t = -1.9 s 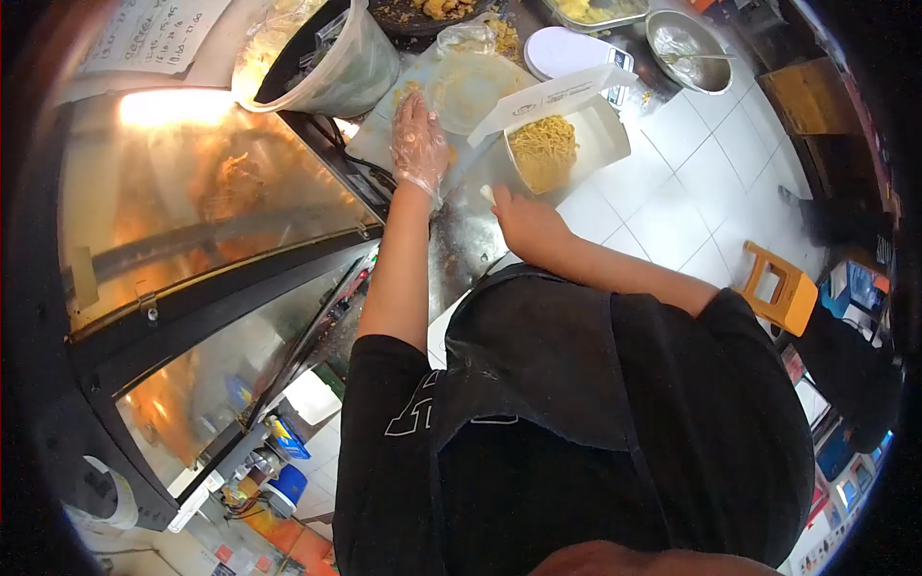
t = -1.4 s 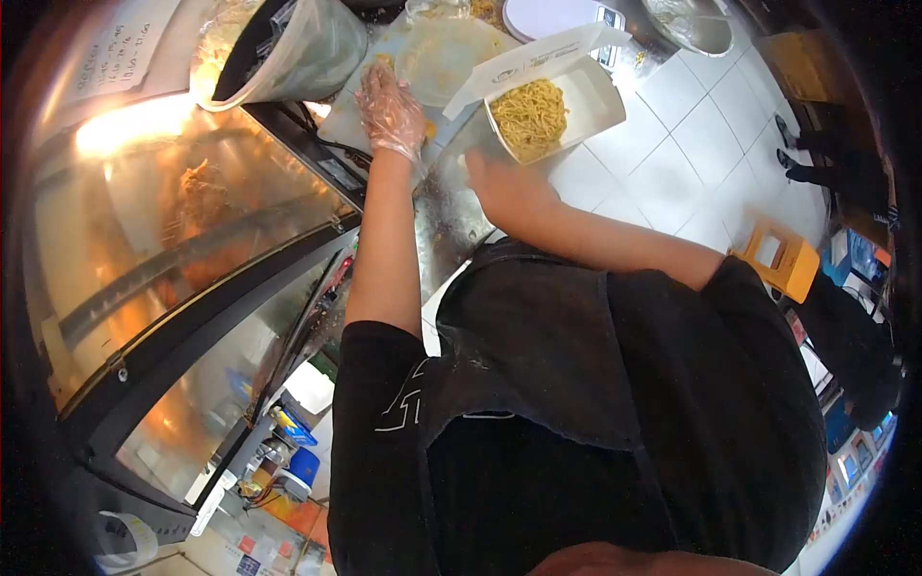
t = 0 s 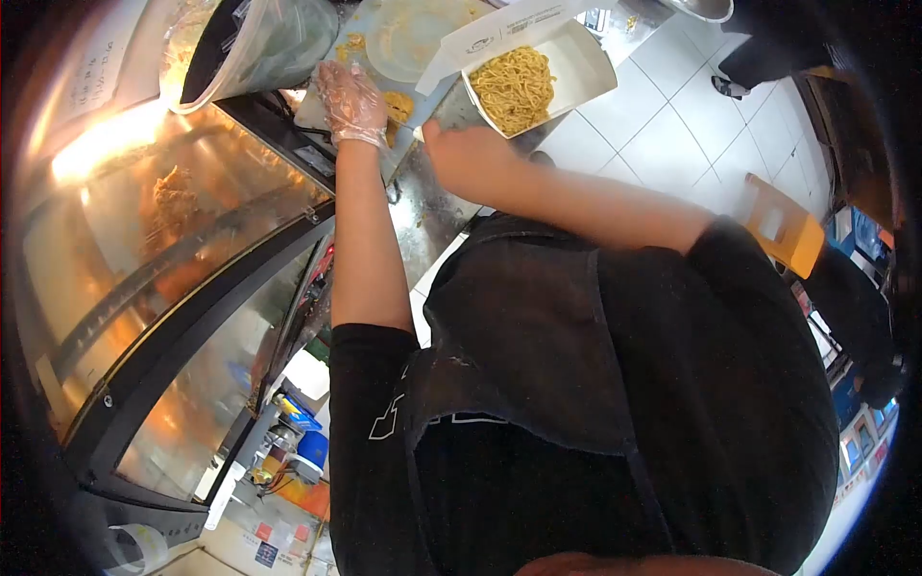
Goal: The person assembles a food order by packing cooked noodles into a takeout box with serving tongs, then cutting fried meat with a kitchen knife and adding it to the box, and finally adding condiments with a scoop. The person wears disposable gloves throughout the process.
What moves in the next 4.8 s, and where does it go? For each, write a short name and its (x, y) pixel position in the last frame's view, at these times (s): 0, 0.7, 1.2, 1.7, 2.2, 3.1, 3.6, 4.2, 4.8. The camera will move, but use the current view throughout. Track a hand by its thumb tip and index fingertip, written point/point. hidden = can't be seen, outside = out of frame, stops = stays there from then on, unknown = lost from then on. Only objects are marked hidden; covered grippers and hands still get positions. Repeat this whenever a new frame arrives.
kitchen knife with white handle: (401, 125) (394, 124) (400, 134) (385, 135) (390, 144) (384, 148) (388, 150) (383, 141) (405, 156)
breaded fried meat cutlet: (395, 107) (389, 111) (389, 108) (381, 111) (383, 112) (378, 110) (378, 109) (375, 103) (379, 115)
left hand: (356, 69)/(331, 62) (347, 70)/(319, 65) (360, 102)/(334, 93) (332, 93)/(305, 86) (339, 94)/(310, 87) (325, 99)/(298, 97) (337, 104)/(310, 97) (349, 117)/(329, 102) (397, 162)/(369, 154)
right hand: (443, 156)/(441, 143) (440, 154)/(437, 144) (441, 166)/(444, 162) (426, 162)/(422, 151) (424, 164)/(422, 158) (420, 180)/(416, 162) (410, 175)/(410, 175) (398, 149)/(409, 163) (445, 177)/(447, 171)

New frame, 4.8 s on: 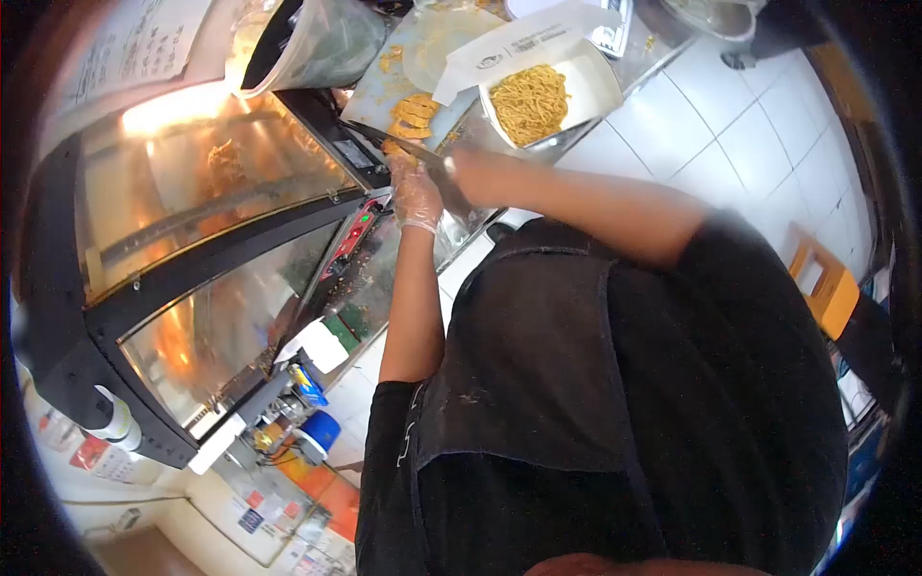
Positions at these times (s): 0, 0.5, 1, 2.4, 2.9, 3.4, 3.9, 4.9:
kitchen knife with white handle: (424, 157) (438, 85) (550, 93) (465, 151) (545, 162) (599, 116) (527, 42) (678, 88)
breaded fried meat cutlet: (411, 120) (410, 107) (418, 99) (421, 122) (495, 124) (565, 76) (576, 67) (584, 109)
left hand: (421, 163)/(399, 154) (426, 99)/(385, 108) (434, 99)/(406, 92) (427, 132)/(415, 104) (497, 135)/(480, 98) (561, 91)/(568, 51) (589, 87)/(581, 44) (577, 101)/(571, 91)
right hand: (457, 180)/(462, 175) (518, 138)/(527, 140) (663, 139)/(661, 152) (489, 161)/(503, 170) (600, 192)/(607, 200) (638, 154)/(639, 167) (630, 108)/(635, 121) (764, 97)/(773, 100)

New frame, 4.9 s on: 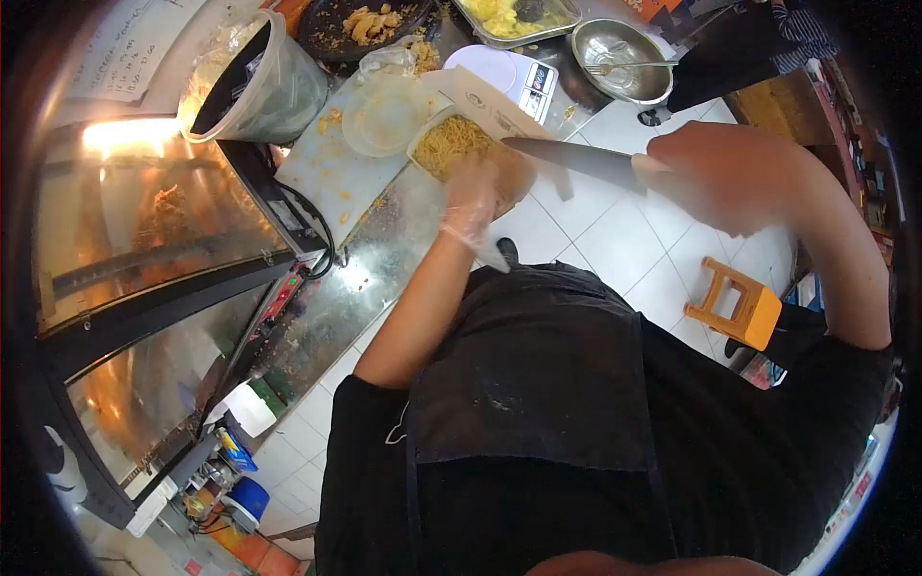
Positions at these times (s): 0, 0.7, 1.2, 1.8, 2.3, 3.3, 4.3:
kitchen knife with white handle: (591, 163) (637, 196) (637, 203) (635, 200) (615, 195) (550, 167) (565, 195)
breaded fried meat cutlet: (503, 179) (496, 190) (484, 189) stops
left hand: (497, 171)/(493, 162) (493, 170)/(501, 151) (483, 167)/(491, 147) (499, 166)/(504, 158) (399, 144)/(389, 136) (402, 140)/(392, 141) (447, 188)/(441, 184)
right hand: (667, 163)/(677, 163) (720, 251)/(722, 249) (717, 255)/(716, 249) (712, 246)/(711, 243) (703, 246)/(698, 236) (632, 218)/(624, 199) (626, 220)/(621, 211)

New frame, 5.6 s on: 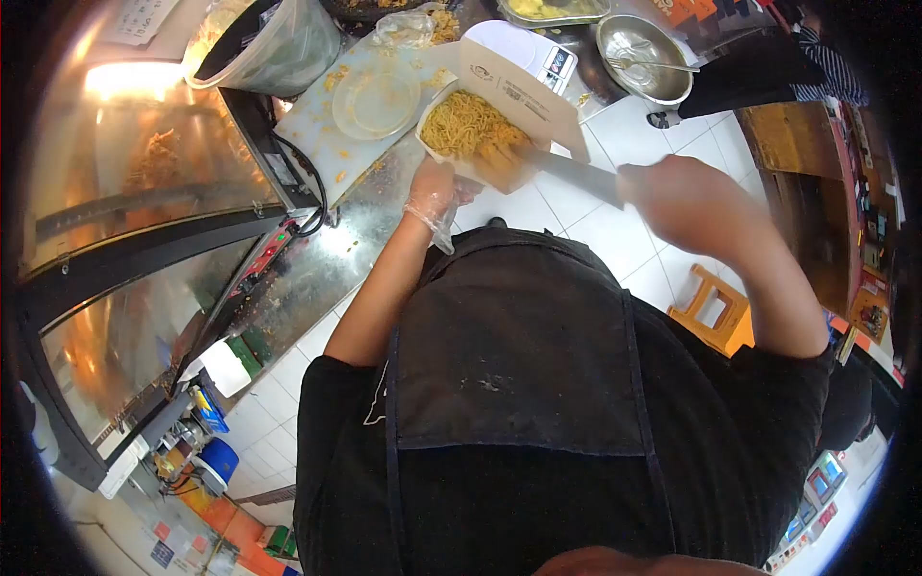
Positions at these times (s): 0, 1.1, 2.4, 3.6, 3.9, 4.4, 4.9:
kitchen knife with white handle: (579, 174) (453, 109) (334, 131) stops
breaded fried meat cutlet: (498, 151) (491, 165) (499, 159) (526, 142) (510, 142) (464, 153) (464, 153)
white takeout box of noodles: (484, 134) (472, 131) (484, 134) (499, 147) (486, 144) (436, 164) (436, 164)
left hand: (452, 163)/(461, 156) (440, 157)/(453, 154) (429, 152)/(416, 154) (466, 168)/(451, 164) (440, 154)/(449, 161) (303, 313)/(328, 300) (251, 349)/(261, 325)
right hand: (642, 187)/(646, 194) (497, 180)/(497, 124) (527, 160)/(526, 164) (558, 137)/(548, 123) (553, 144)/(526, 136) (507, 165)/(519, 140) (308, 382)/(305, 354)

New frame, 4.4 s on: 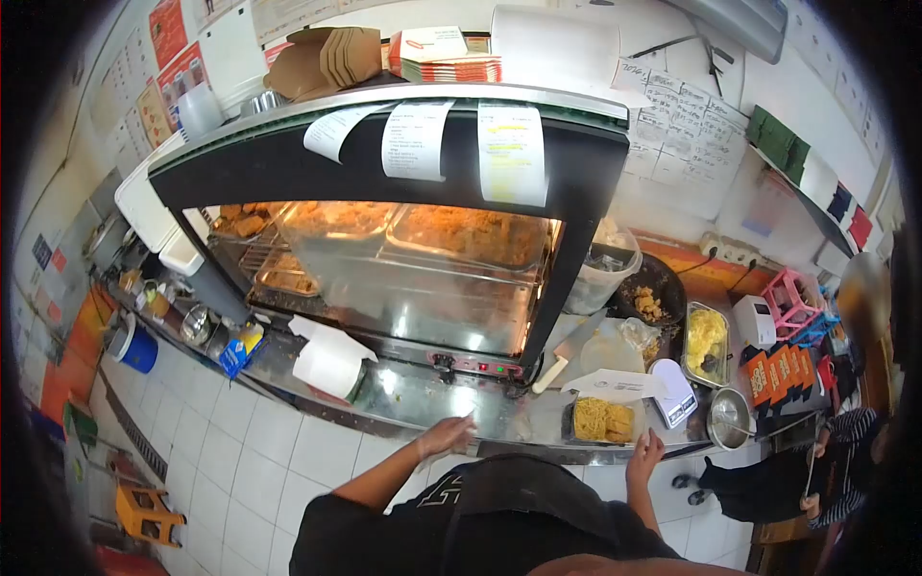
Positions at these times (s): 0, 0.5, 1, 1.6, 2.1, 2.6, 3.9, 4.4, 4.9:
black serving scoop: (709, 361) (709, 361) (709, 361) (709, 361) (709, 361) (709, 361) (709, 361) (708, 349) (726, 339)
left hand: (470, 417)/(475, 428) (409, 391)/(419, 389) (417, 371)/(431, 365) (454, 397)/(465, 402) (550, 408)/(552, 417) (555, 401)/(553, 408) (558, 410)/(554, 419) (551, 414)/(549, 421) (689, 385)/(689, 384)
right hand: (641, 439)/(652, 432) (479, 450)/(489, 436) (400, 458)/(412, 454) (554, 448)/(557, 447) (696, 391)/(693, 391) (703, 371)/(699, 367) (718, 360)/(718, 354) (717, 355)/(719, 353) (737, 351)/(735, 348)

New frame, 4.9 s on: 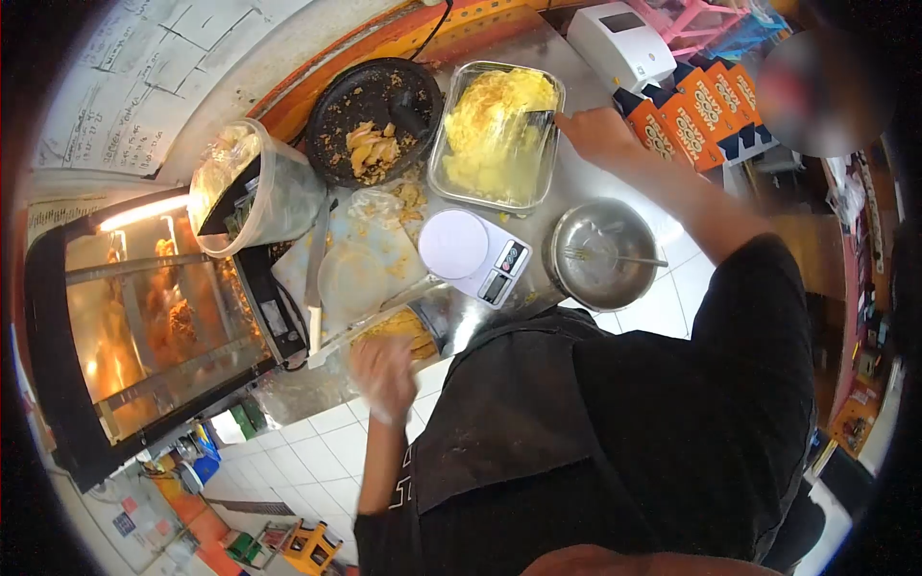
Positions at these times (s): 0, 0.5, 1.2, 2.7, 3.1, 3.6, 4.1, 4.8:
black serving scoop: (539, 122) (552, 118) (536, 93) hidden hidden hidden hidden hidden
left hand: (405, 350)/(408, 341) (515, 145)/(503, 126) (520, 116)/(512, 119) (545, 214)/(531, 209) (525, 205)/(516, 201) (531, 208)/(518, 197) (529, 207)/(519, 199) (519, 216)/(512, 214)
right hand: (577, 130)/(573, 124) (595, 140)/(575, 113) (576, 121)/(549, 88) (538, 171)/(532, 168) (532, 172)/(531, 167) (539, 160)/(543, 166) (546, 173)/(544, 167) (537, 181)/(550, 180)

